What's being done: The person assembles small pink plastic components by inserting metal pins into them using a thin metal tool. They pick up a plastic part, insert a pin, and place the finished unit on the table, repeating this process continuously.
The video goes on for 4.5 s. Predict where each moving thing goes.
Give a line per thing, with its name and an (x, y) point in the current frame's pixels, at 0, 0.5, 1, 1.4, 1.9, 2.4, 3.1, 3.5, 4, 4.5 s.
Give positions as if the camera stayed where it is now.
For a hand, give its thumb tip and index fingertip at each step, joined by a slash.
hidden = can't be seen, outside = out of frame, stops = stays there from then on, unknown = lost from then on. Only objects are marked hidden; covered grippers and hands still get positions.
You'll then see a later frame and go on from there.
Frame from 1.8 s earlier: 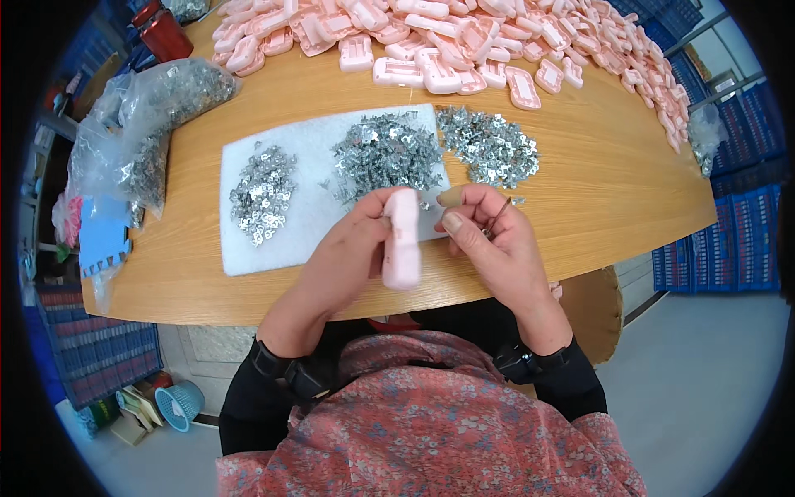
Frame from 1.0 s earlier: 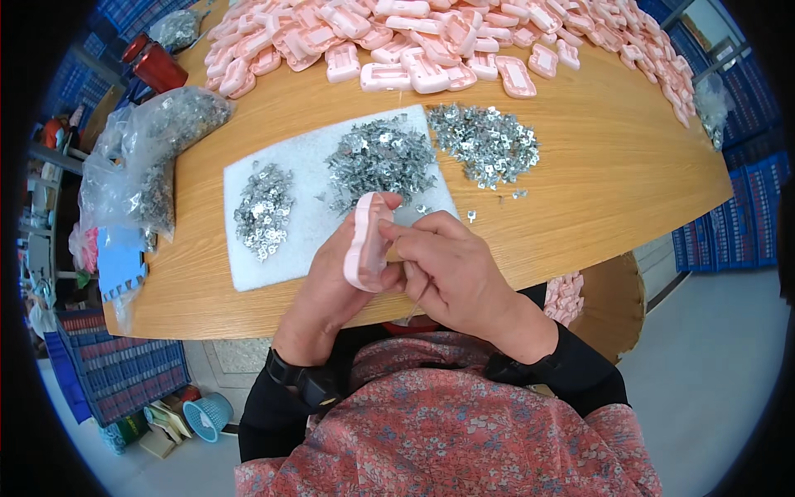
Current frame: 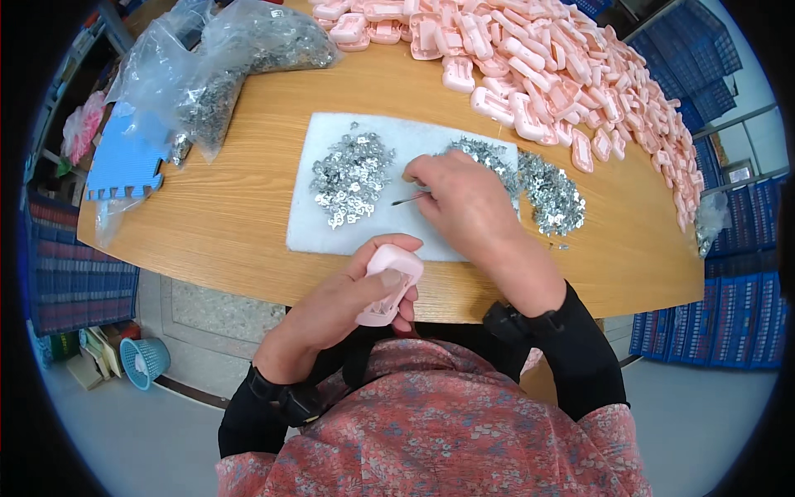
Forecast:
pink plastic battery housing: (389, 285) (402, 219) (448, 233) (478, 234) (478, 254) (451, 244) (458, 268) stops
thin metal tool: (412, 198) (460, 242) (493, 276) (546, 252) (525, 257) (554, 257) (545, 268) (538, 266) (498, 272) (493, 254)
left hand: (397, 271)/(415, 243) (422, 219)/(426, 183) (470, 242)/(475, 203) (498, 255)/(503, 213) (481, 268)/(501, 227) (427, 196)/(480, 206) (444, 216)/(492, 229) (446, 216)/(490, 228) (459, 225)/(488, 242) (459, 229)/(484, 258)
right hand: (427, 192)/(423, 179) (435, 227)/(435, 216) (491, 265)/(488, 264) (504, 259)/(509, 244) (493, 264)/(501, 244) (521, 249)/(534, 238) (503, 260)/(516, 248) (502, 260)/(512, 244) (492, 260)/(500, 246) (496, 254)/(501, 242)

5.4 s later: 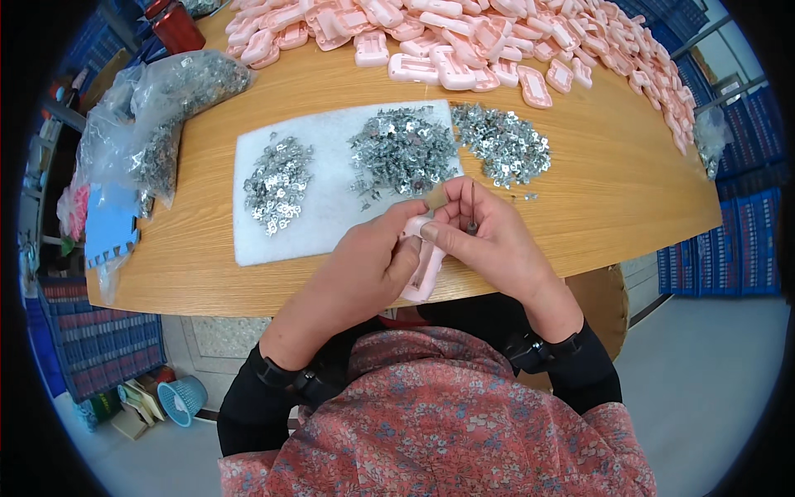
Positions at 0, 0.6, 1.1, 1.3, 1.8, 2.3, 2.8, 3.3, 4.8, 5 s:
pink plastic battery housing: (422, 258) (367, 246) (369, 249) (375, 261) (365, 294) (260, 303) (299, 266) (290, 263) (474, 253) (486, 241)
thin metal tool: (472, 221) (462, 231) (460, 227) (460, 225) (463, 212) (403, 204) (351, 198) (303, 279) (565, 257) (571, 250)
left hand: (416, 238)/(422, 210) (361, 214)/(408, 210) (368, 215)/(415, 216) (379, 226)/(424, 229) (355, 268)/(382, 235) (232, 294)/(253, 258) (302, 267)/(321, 229) (295, 265)/(319, 229) (510, 274)/(507, 232) (517, 250)/(514, 222)
right hand: (427, 227)/(430, 208) (418, 229)/(421, 209) (412, 227)/(421, 200) (411, 237)/(420, 220) (417, 215)/(418, 209) (305, 217)/(296, 206) (341, 209)/(344, 195) (287, 282)/(285, 275) (524, 272)/(527, 251) (531, 259)/(535, 239)

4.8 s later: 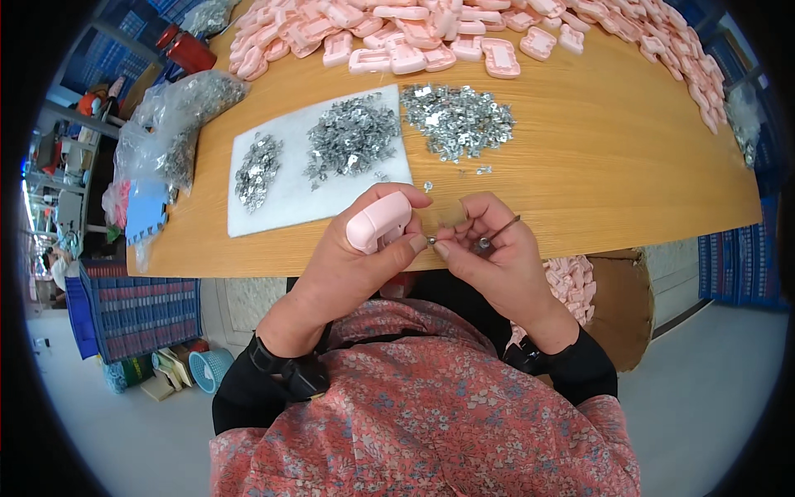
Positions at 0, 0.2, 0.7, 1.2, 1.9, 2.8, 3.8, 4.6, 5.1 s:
pink plastic battery housing: (379, 222) (395, 211) (354, 225) (319, 235) (328, 236) (323, 238) (295, 228) (319, 233) (364, 220)
thin metal tool: (498, 232) (509, 225) (456, 207) (355, 204) (346, 201) (365, 192) (363, 192) (383, 195) (440, 184)
small metal contact pin: (431, 240) (447, 229) (390, 202) (322, 207) hidden hidden hidden hidden hidden
left hand: (421, 245)/(422, 203) (426, 220)/(437, 193) (327, 171)/(392, 181) (295, 186)/(346, 204) (303, 189)/(353, 199) (306, 187)/(356, 189) (301, 200)/(326, 204) (317, 196)/(359, 207) (312, 196)/(366, 198)
right hand: (443, 246)/(449, 223) (454, 232)/(462, 211) (403, 208)/(412, 192) (334, 216)/(331, 195) (337, 207)/(334, 189) (331, 212)/(336, 198) (321, 206)/(330, 187) (339, 215)/(337, 205) (394, 197)/(387, 192)

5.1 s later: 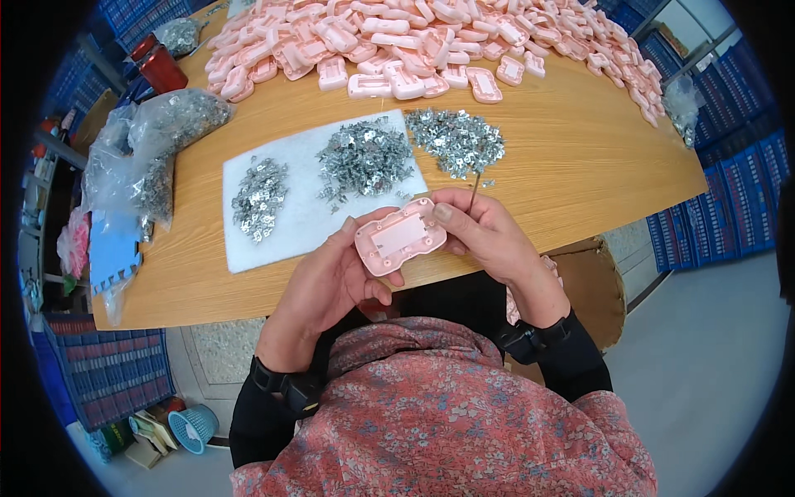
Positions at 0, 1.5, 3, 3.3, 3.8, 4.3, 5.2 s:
pink plastic battery housing: hidden hidden (323, 67) (403, 237) (452, 241) (416, 266) (358, 247)
thin metal tool: (473, 195) (611, 252) (543, 185) hidden hidden hidden (474, 206)
left hand: (345, 215)/(394, 216) (403, 239)/(421, 237) (333, 84)/(326, 55) (385, 266)/(395, 186) (343, 348)/(345, 349) (344, 314)/(348, 290) (334, 203)/(384, 207)
right hand: (435, 209)/(418, 208) (610, 261)/(605, 259) (532, 183)/(523, 185) (456, 225)/(450, 205) (471, 234)/(469, 210) (440, 257)/(435, 222) (454, 203)/(459, 198)

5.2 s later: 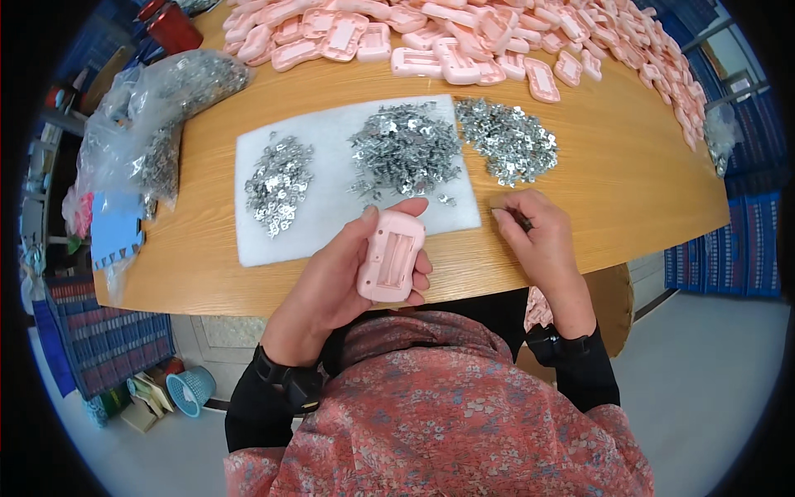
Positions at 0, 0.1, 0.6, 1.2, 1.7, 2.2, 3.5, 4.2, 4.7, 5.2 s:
pink plastic battery housing: (391, 256) (390, 249) (394, 238) (397, 231) (380, 239) (371, 230) (389, 244) (390, 245) (391, 247) (389, 256)
thin metal tool: (519, 219) (525, 224) (483, 240) (461, 219) (473, 220) (458, 212) (439, 220) (431, 220) (416, 229) (442, 215)
small metal contact pin: (491, 210) (485, 211) (433, 234) (430, 244) (428, 218) (423, 210) (403, 218) (397, 218) hidden hidden
left hand: (368, 204)/(424, 211) (373, 201)/(426, 208) (432, 248)/(430, 200) (428, 255)/(431, 208) (345, 186)/(414, 189) (335, 180)/(405, 180) (360, 192)/(415, 196) (363, 192)/(416, 199) (369, 192)/(418, 201) (365, 200)/(418, 206)
right hand: (499, 213)/(504, 207) (491, 218)/(497, 211) (444, 242)/(460, 238) (438, 245)/(442, 243) (438, 221)/(442, 215) (431, 212)/(431, 209) (416, 225)/(421, 213) (408, 228)/(413, 214) (407, 226)/(407, 216) (403, 224)/(394, 210)

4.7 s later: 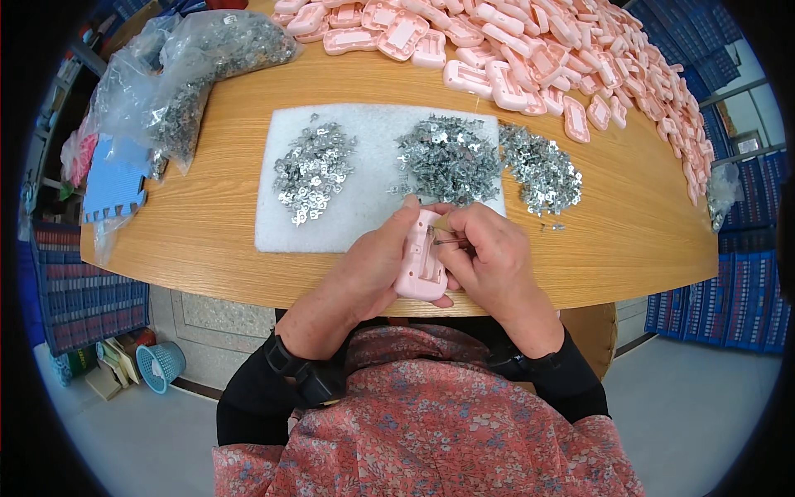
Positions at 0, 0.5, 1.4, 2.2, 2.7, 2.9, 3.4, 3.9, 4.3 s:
pink plastic battery housing: (422, 256) (423, 265) (396, 267) (345, 264) (311, 272) (318, 263) (324, 254) (341, 251) (350, 249)
thin metal tool: (453, 242) (485, 233) (479, 232) (444, 223) (364, 117) (377, 115) (400, 130) (401, 214) (390, 239)
small metal contact pin: hidden hidden hidden hidden (361, 144) (362, 145) (361, 170) (346, 220) hidden
left hand: (411, 197)/(454, 215) (409, 204)/(456, 220) (407, 236)/(446, 241) (342, 242)/(367, 202) (311, 253)/(341, 217) (316, 246)/(348, 212) (291, 212)/(350, 197) (303, 204)/(367, 198) (313, 201)/(370, 197)
right hand: (444, 238)/(449, 228) (447, 236)/(437, 220) (434, 251)/(431, 222) (399, 231)/(403, 205) (367, 138)/(369, 130) (370, 141)/(376, 135) (368, 166)/(373, 169) (361, 222)/(370, 217) (376, 233)/(371, 214)

